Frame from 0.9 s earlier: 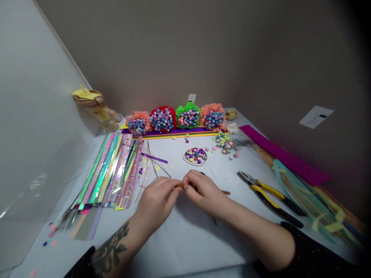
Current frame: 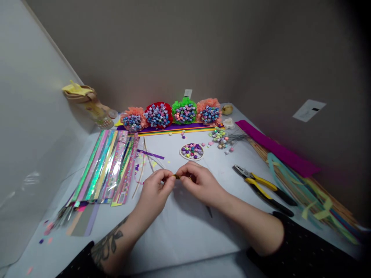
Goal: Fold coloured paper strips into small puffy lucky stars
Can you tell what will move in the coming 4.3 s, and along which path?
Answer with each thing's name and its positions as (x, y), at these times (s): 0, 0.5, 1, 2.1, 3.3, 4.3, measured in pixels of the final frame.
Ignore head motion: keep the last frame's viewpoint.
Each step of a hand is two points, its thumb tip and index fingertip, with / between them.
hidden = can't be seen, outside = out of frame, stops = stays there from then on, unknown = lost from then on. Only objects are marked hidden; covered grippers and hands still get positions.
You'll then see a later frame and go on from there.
left hand: (173, 176)/(174, 181) (174, 179)/(176, 183) (171, 179)/(173, 182) (174, 186)/(177, 185) (176, 177)/(174, 184) (174, 176)/(176, 179)

